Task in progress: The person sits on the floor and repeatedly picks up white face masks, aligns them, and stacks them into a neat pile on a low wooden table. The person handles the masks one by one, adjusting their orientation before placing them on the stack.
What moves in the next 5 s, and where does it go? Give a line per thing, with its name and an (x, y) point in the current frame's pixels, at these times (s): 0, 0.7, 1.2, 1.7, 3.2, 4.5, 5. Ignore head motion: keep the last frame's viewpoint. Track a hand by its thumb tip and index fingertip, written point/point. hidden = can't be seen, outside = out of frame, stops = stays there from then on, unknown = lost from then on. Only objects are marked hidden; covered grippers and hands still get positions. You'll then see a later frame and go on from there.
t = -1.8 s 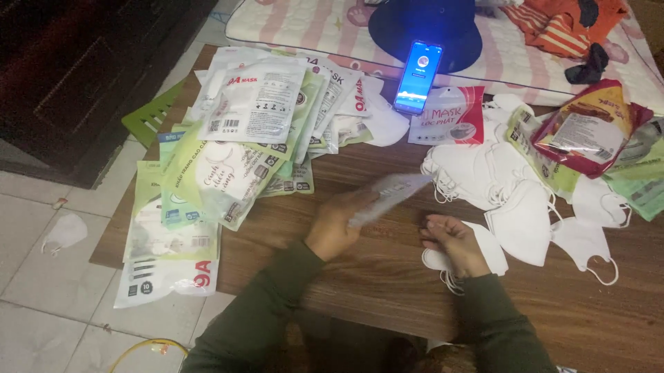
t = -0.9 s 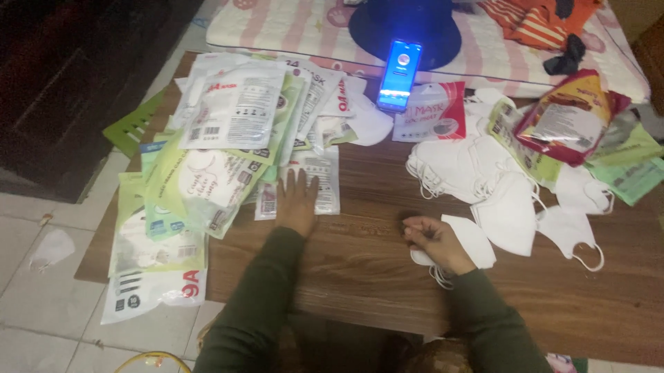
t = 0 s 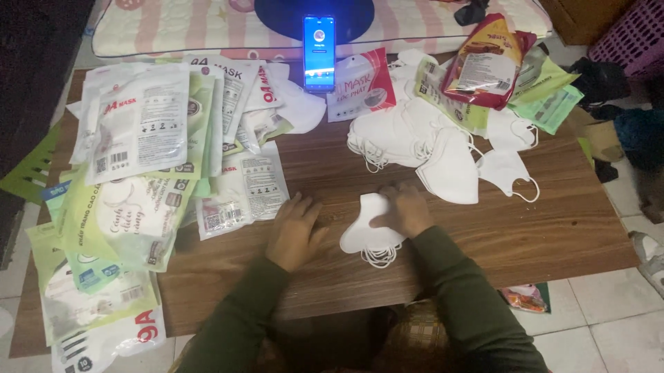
small stack of white masks: (373, 226) (376, 241) stops
small stack of white masks: (451, 167) (455, 163) (467, 156) (377, 232) (375, 230) hidden hidden
aligned bunch of white masks: hidden hidden hidden hidden hidden (331, 227) (313, 215)
left hand: (326, 229)/(320, 205) (326, 229)/(321, 210) (325, 229)/(319, 210) (324, 228)/(317, 210) (325, 225)/(320, 210) (311, 214)/(317, 210) (295, 202)/(299, 202)
right hand: (371, 223)/(383, 192) (428, 184)/(440, 164) (480, 168)/(493, 146) (389, 216)/(382, 200) (379, 227)/(384, 196) (368, 223)/(372, 207) (387, 224)/(386, 204)

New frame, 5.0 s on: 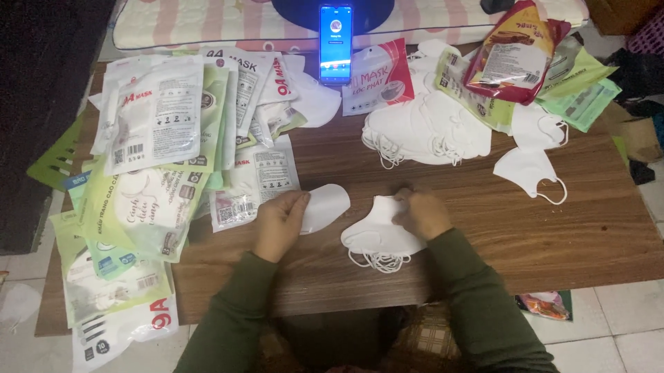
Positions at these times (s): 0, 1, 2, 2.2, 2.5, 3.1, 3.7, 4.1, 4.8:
aligned bunch of white masks: (323, 208) (348, 236) (326, 207) (324, 202) (325, 204) (327, 206) (352, 241) (350, 241) (326, 211)
left hand: (304, 194)/(308, 194) (323, 214)/(332, 210) (309, 196)/(313, 192) (310, 196)/(312, 192) (310, 197)/(313, 193) (313, 198)/(315, 194) (331, 216)/(338, 211) (337, 222)/(344, 216) (312, 201)/(314, 195)
right hand: (398, 219)/(398, 199) (362, 222)/(361, 216) (395, 213)/(396, 196) (397, 214)/(396, 198) (396, 214)/(397, 196) (397, 210)/(395, 197) (365, 227)/(363, 216) (358, 226)/(358, 216) (393, 217)/(398, 199)

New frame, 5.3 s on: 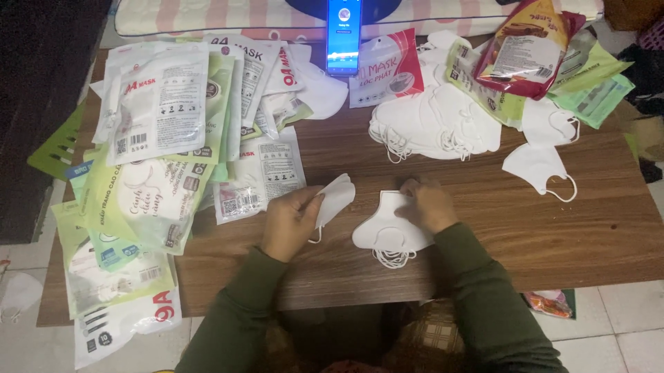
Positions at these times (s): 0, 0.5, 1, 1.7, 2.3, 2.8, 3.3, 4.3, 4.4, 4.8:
aligned bunch of white masks: (332, 201) (331, 202) (332, 204) (332, 199) (354, 232) (354, 238) (331, 193) (334, 201) (334, 201) (342, 210)
left hand: (319, 195)/(321, 188) (319, 196)/(321, 190) (319, 196)/(322, 190) (321, 194)/(322, 189) (342, 214)/(347, 205) (344, 219)/(350, 210) (318, 192)/(320, 184) (320, 193)/(322, 187) (321, 193)/(323, 187) (331, 202)/(334, 195)
right hand: (400, 211)/(404, 192) (404, 207)/(406, 187) (411, 201)/(410, 195) (398, 205)/(393, 200) (368, 211)/(365, 205) (366, 213)/(365, 206) (400, 205)/(401, 191) (405, 201)/(406, 189) (402, 198)/(402, 190) (381, 217)/(379, 208)

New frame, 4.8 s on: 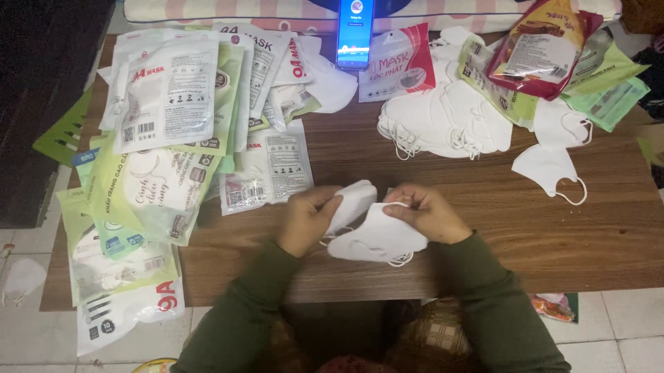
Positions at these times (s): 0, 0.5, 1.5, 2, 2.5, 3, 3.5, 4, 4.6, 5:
aligned bunch of white masks: (350, 205) (360, 233) (339, 193) (341, 194) (345, 201) (360, 225) (359, 227) (358, 220) (332, 197) (334, 201)
left hand: (338, 196)/(342, 190) (349, 213)/(356, 205) (321, 186)/(323, 178) (326, 186)/(328, 179) (333, 190)/(334, 184) (348, 207)/(353, 197) (351, 208)/(355, 198) (343, 199)/(344, 193) (313, 179)/(317, 178) (319, 184)/(323, 182)
right hand: (389, 213)/(386, 204) (371, 217)/(369, 208) (406, 211)/(412, 191) (407, 207)/(414, 189) (400, 213)/(402, 206) (374, 211)/(376, 207) (368, 212)/(373, 199) (376, 206)/(379, 196) (405, 210)/(414, 187) (407, 210)/(416, 193)

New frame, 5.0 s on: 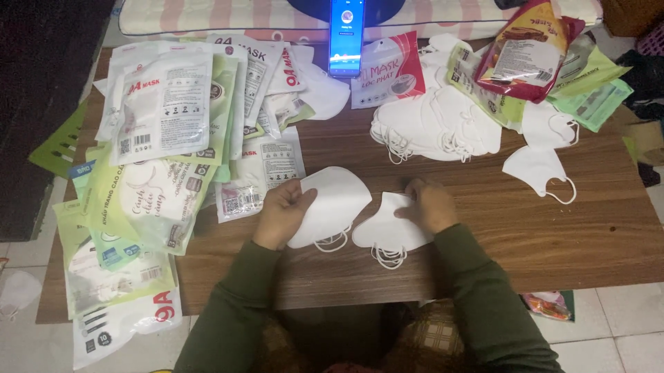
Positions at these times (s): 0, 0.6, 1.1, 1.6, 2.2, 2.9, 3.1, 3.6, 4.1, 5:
aligned bunch of white masks: (329, 205) (331, 204) (357, 224) (354, 230) (340, 218) (321, 205) (325, 207) (330, 205) (352, 227) (345, 220)
left hand: (313, 188)/(317, 187) (318, 189)/(319, 187) (341, 209)/(344, 203) (345, 214)/(348, 209) (330, 205)/(330, 194) (308, 193)/(312, 182) (312, 193)/(315, 184) (320, 193)/(321, 185) (342, 205)/(341, 197) (338, 201)/(341, 200)
right hand: (401, 212)/(409, 195) (412, 196)/(415, 189) (373, 209)/(376, 201) (363, 213)/(367, 206) (361, 206)/(361, 188) (401, 206)/(408, 187) (407, 200)/(409, 184) (417, 183)/(416, 174) (372, 204)/(369, 197) (360, 202)/(365, 182)

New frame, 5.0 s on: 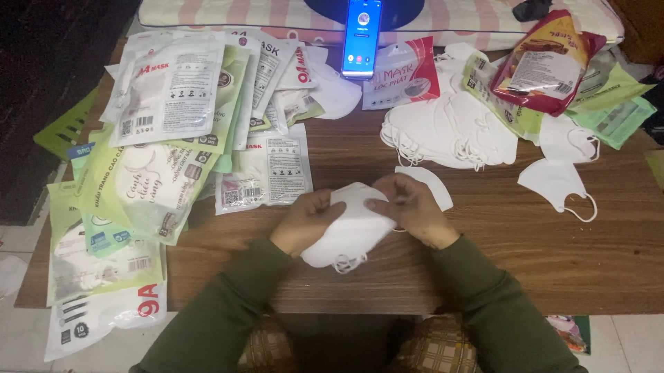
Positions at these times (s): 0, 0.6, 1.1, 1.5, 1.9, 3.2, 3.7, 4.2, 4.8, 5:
small stack of white masks: (425, 189) (425, 189) (402, 204) (406, 209) (388, 233) hidden hidden hidden hidden hidden
aligned bunch of white masks: (350, 225) (343, 224) (327, 216) (326, 218) (320, 215) (336, 221) (334, 219) (335, 222) stops
loose bunch of white masks: (482, 132) (482, 132) (482, 132) (482, 132) (482, 132) (478, 122) (479, 117) (484, 170) (435, 204) (435, 207)
left hand: (343, 204)/(346, 205) (337, 208)/(350, 199) (324, 204)/(335, 195) (328, 198)/(334, 192) (337, 199)/(331, 195) (336, 199)/(337, 200) (331, 198)/(334, 198) (336, 199)/(335, 197) stops
right hand: (367, 205)/(374, 186) (392, 192)/(393, 186) (410, 199)/(434, 164) (412, 204)/(425, 188) (400, 217)/(405, 205) (455, 136)/(487, 112) (491, 132)/(497, 116) (509, 177)/(521, 171) (430, 195)/(430, 164) (431, 200)/(434, 168)

